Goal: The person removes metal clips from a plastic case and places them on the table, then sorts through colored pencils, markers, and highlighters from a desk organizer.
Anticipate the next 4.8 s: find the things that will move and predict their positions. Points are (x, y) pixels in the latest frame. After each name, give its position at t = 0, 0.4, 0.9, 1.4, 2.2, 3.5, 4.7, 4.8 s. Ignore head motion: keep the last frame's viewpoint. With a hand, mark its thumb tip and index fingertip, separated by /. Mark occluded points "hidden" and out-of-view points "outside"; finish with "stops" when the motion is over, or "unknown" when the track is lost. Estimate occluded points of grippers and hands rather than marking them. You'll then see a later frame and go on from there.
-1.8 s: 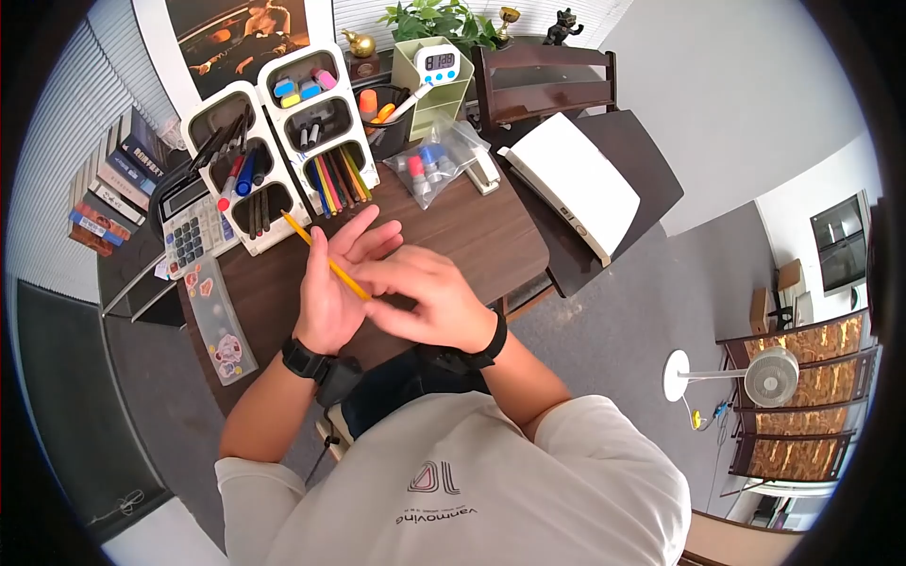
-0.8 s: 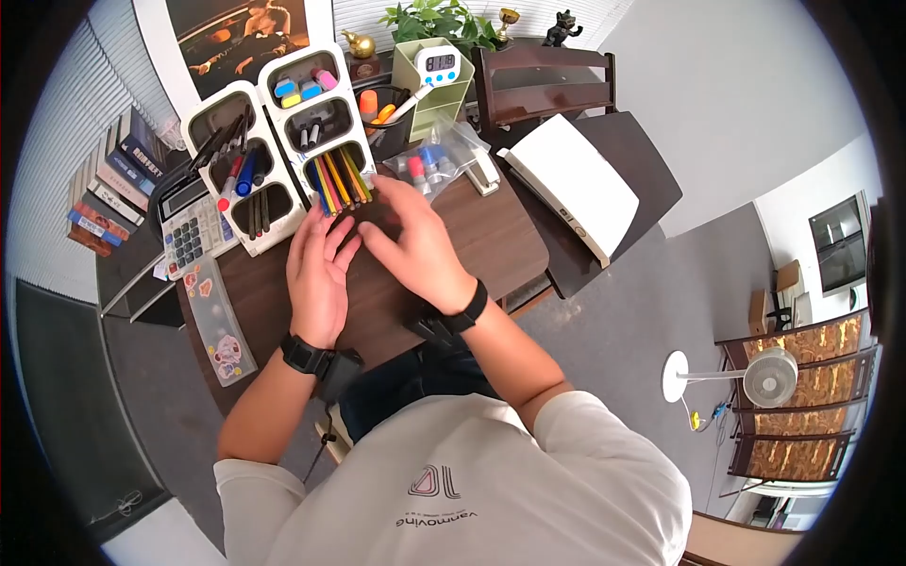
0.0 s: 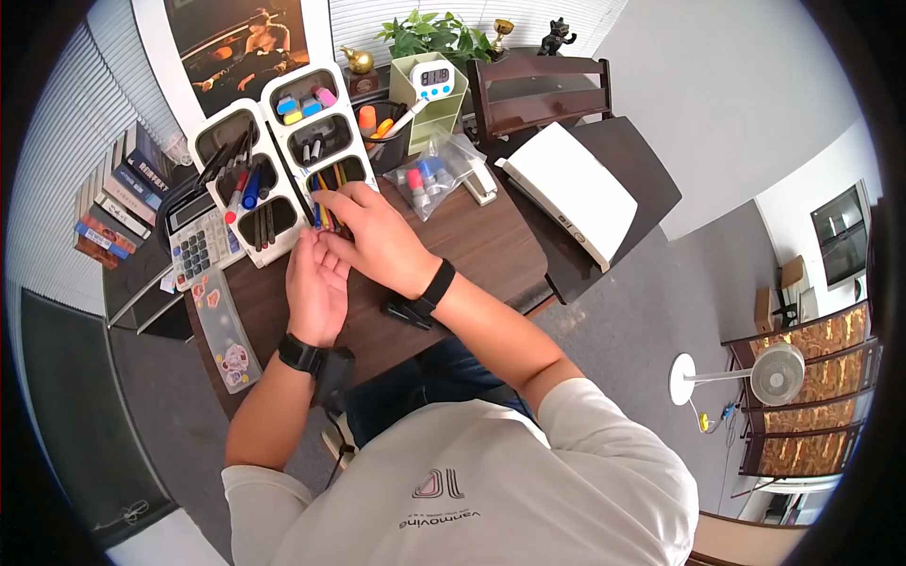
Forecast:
bunch of colored pencils: (330, 201) (337, 211) (347, 241) (348, 251) (395, 281) (346, 244) (342, 248) (341, 250)
left hand: (303, 230)/(324, 221) (318, 228)/(340, 220) (353, 239)/(380, 248) (351, 243)/(372, 245) (407, 292)/(403, 259) (360, 247)/(380, 236) (366, 251)/(354, 236) (368, 253)/(354, 238)
right hand: (332, 237)/(321, 199) (349, 249)/(336, 221) (379, 317)/(367, 282) (338, 249)/(344, 234) (363, 291)/(367, 275) (368, 280)/(363, 268) (365, 278)/(361, 244) (364, 286)/(359, 247)

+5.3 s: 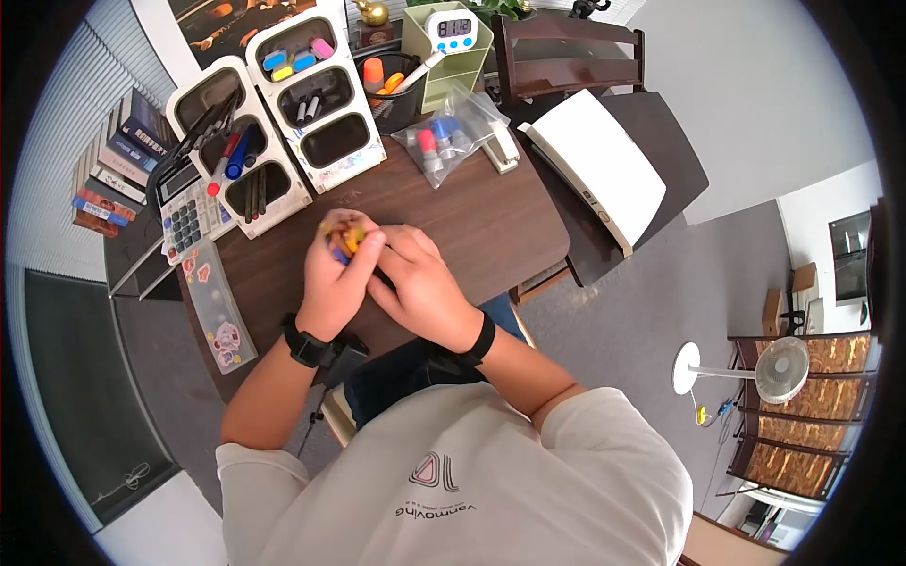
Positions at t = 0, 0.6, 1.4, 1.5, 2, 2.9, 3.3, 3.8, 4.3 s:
bunch of colored pencils: (347, 242) (337, 225) (290, 226) (291, 222) (279, 219) (268, 225) stops
golden yellow pencil: hidden hidden (362, 164) (353, 147) (337, 156) (340, 170) stops
left hand: (375, 235)/(370, 229) (362, 219)/(375, 218) (319, 206)/(326, 217) (320, 203)/(330, 208) (299, 195)/(304, 180) (287, 200)/(291, 184) (289, 197)/(292, 179) (295, 200)/(294, 182) (299, 201)/(296, 182)
right hand: (370, 281)/(366, 242) (378, 264)/(379, 243) (395, 207)/(391, 168) (368, 177)/(364, 150) (359, 189)/(346, 158) (362, 149)/(372, 138) (363, 152)/(371, 136) (371, 151)/(380, 139) (367, 152)/(378, 140)

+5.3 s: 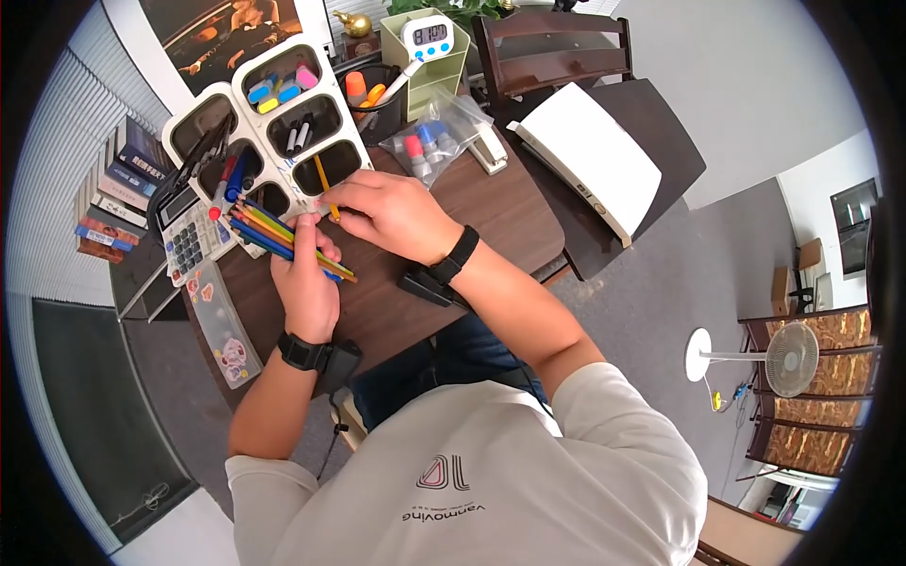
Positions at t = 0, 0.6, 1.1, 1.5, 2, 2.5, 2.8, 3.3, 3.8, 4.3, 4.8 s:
bunch of colored pencils: (283, 241) (301, 248) (297, 247) (295, 240) (301, 264) (311, 265) (350, 252) (293, 244) (311, 267) (337, 253) (309, 256)
navy blue pencil: hidden (317, 238) (409, 196) (338, 197) stops
dark brown pencil: hidden hidden hidden hidden hidden (394, 196) (378, 193) (338, 197) stops
light orange pencil: hidden hidden hidden hidden hidden hidden hidden hidden (340, 257) (359, 173) (336, 183)
lime green pencil: hidden hidden hidden hidden hidden hidden hidden (305, 241) (322, 260) (340, 237) (323, 245)
left hand: (303, 214)/(315, 217) (320, 232)/(341, 236) (316, 226)/(333, 228) (308, 217)/(329, 215) (313, 243)/(347, 255) (336, 241)/(353, 242) (375, 244)/(377, 252) (312, 221)/(335, 232) (336, 245)/(371, 243) (368, 240)/(375, 247) (339, 232)/(357, 248)
right hand: (345, 216)/(328, 198) (375, 286)/(380, 268) (444, 234)/(455, 215) (348, 217)/(344, 194) (371, 295)/(373, 271) (434, 245)/(433, 212) (404, 223)/(401, 198) (353, 215)/(339, 190) (392, 278)/(388, 260) (391, 214)/(387, 185) (370, 223)/(355, 196)

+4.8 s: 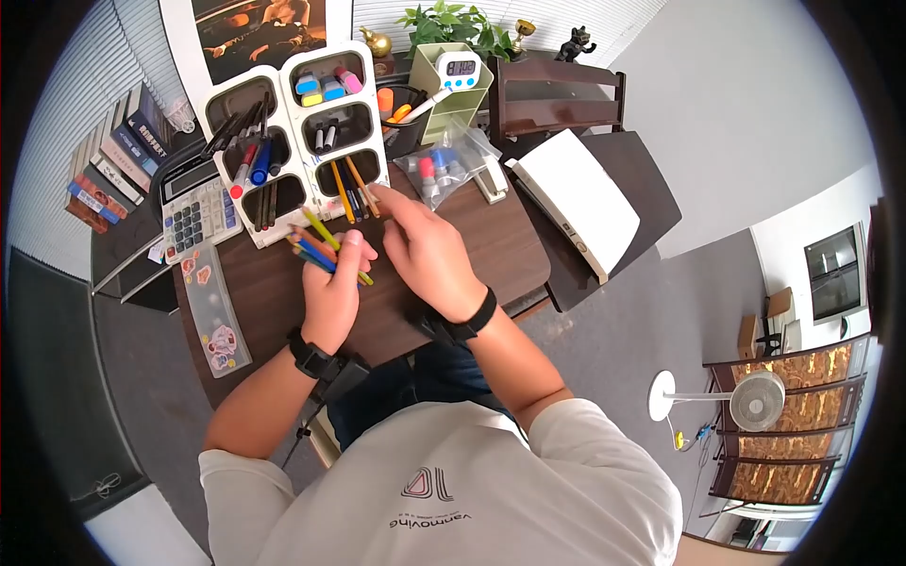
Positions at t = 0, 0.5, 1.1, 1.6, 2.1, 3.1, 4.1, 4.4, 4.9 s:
bunch of colored pencils: (323, 252) (330, 271) (333, 258) (324, 256) (335, 270) (297, 246) (316, 256) (302, 252) (295, 250)
lime green pencil: (334, 245) (346, 262) (397, 195) (360, 187) stops
pink pencil: hidden (336, 269) (338, 254) (332, 253) (344, 266) (369, 183) stops
light brown pencil: hidden hidden hidden hidden hidden (304, 247) (360, 252) (376, 217) (348, 190)
pale yellow pencil: hidden hidden hidden hidden hidden (300, 250) (324, 258) (309, 251) (304, 249)
bright blue pencil: hidden hidden hidden hidden hidden (299, 248) (321, 259) (307, 255) (300, 253)
dark teal pencil: hidden hidden hidden hidden hidden hidden (316, 266) (302, 260) (296, 258)
left hand: (357, 233)/(369, 251) (364, 252)/(396, 260) (361, 232)/(388, 222) (352, 233)/(380, 233) (375, 252)/(401, 255) (313, 217)/(331, 221) (322, 229)/(359, 250) (303, 225)/(344, 234) (297, 222)/(331, 247)
right hand: (388, 229)/(378, 202) (398, 300)/(397, 286) (426, 233)/(426, 216) (395, 222)/(386, 195) (409, 288)/(410, 275) (383, 218)/(381, 192) (417, 271)/(423, 256) (391, 236)/(397, 217) (362, 265)/(365, 241)

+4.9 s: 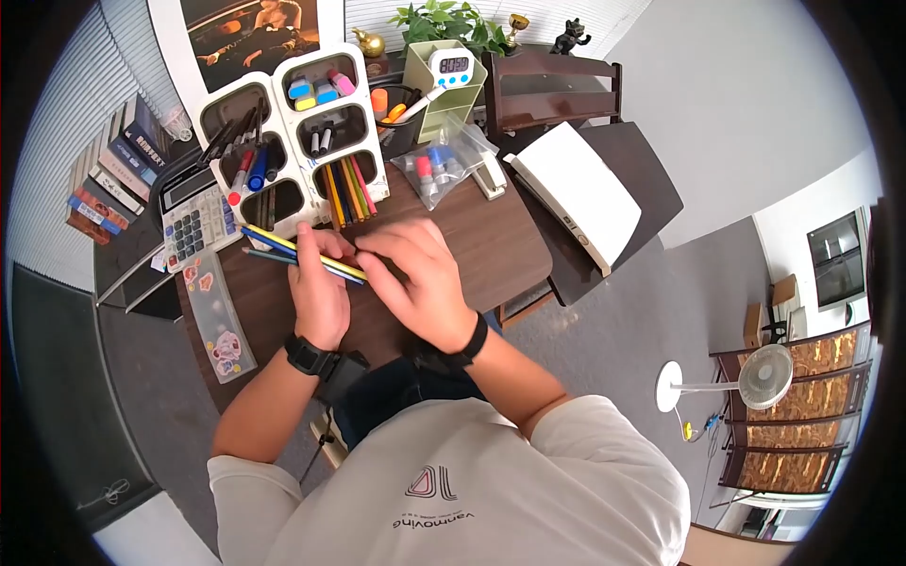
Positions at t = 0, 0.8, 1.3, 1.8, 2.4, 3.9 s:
bunch of colored pencils: (294, 253) (305, 258) (300, 256) (319, 263) hidden hidden
pale yellow pencil: (304, 252) (397, 195) (369, 184) stops
bright blue pencil: (300, 256) (308, 258) (305, 255) (323, 267) (334, 273) (335, 196)
dark teal pencil: (296, 262) (310, 267) (304, 262) (326, 269) (327, 271) (336, 275)
left hand: (295, 226)/(330, 250) (301, 228)/(340, 245) (305, 224)/(334, 259) (327, 238)/(358, 275) (338, 234)/(357, 273) (306, 229)/(342, 273)
right hand: (361, 267)/(363, 242) (422, 227)/(428, 210) (393, 232)/(397, 215) (382, 303)/(384, 289) (416, 257)/(420, 226) (365, 314)/(362, 288)

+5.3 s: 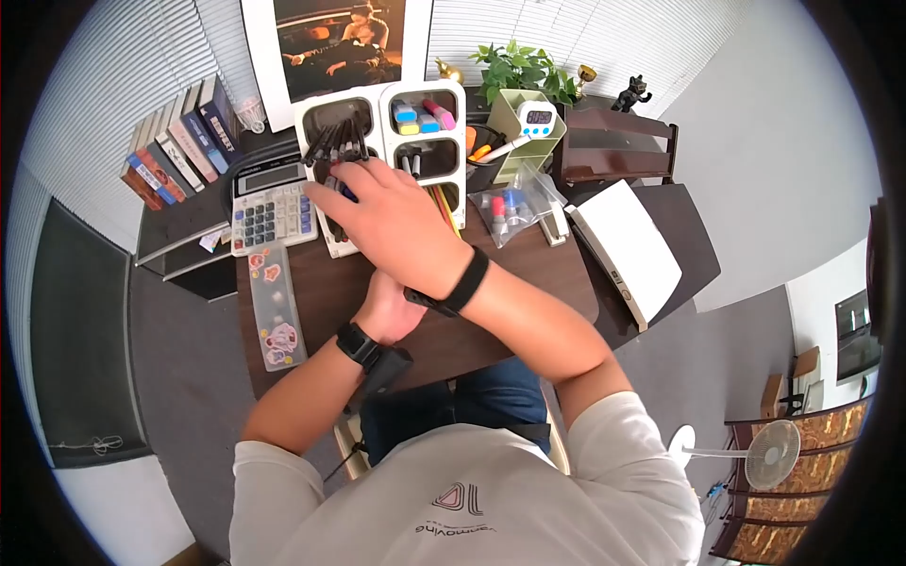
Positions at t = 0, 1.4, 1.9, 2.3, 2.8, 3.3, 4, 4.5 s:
blue marker: hidden (466, 299) (474, 300) (444, 298) (341, 194) (334, 182) stops
red-capped white marker: hidden (486, 289) (511, 291) (512, 299) (516, 302) (506, 305) (367, 237) (368, 175)
green and black markers: hidden (477, 310) (506, 306) (517, 307) (519, 311) (507, 314) (485, 311) (488, 315)
left hand: (405, 235)/(437, 231) (493, 308)/(479, 292) (469, 332)/(466, 303) (444, 331)/(431, 315) (345, 207)/(324, 202) (345, 208)/(317, 198) (348, 284)/(336, 302) (400, 255)/(374, 286)
right hand: (349, 215)/(323, 189) (478, 329)/(496, 280) (488, 306)/(480, 293) (492, 303)/(481, 291) (496, 304)/(486, 295) (487, 309)/(479, 305) (468, 300)/(449, 308) (474, 301)/(448, 305)

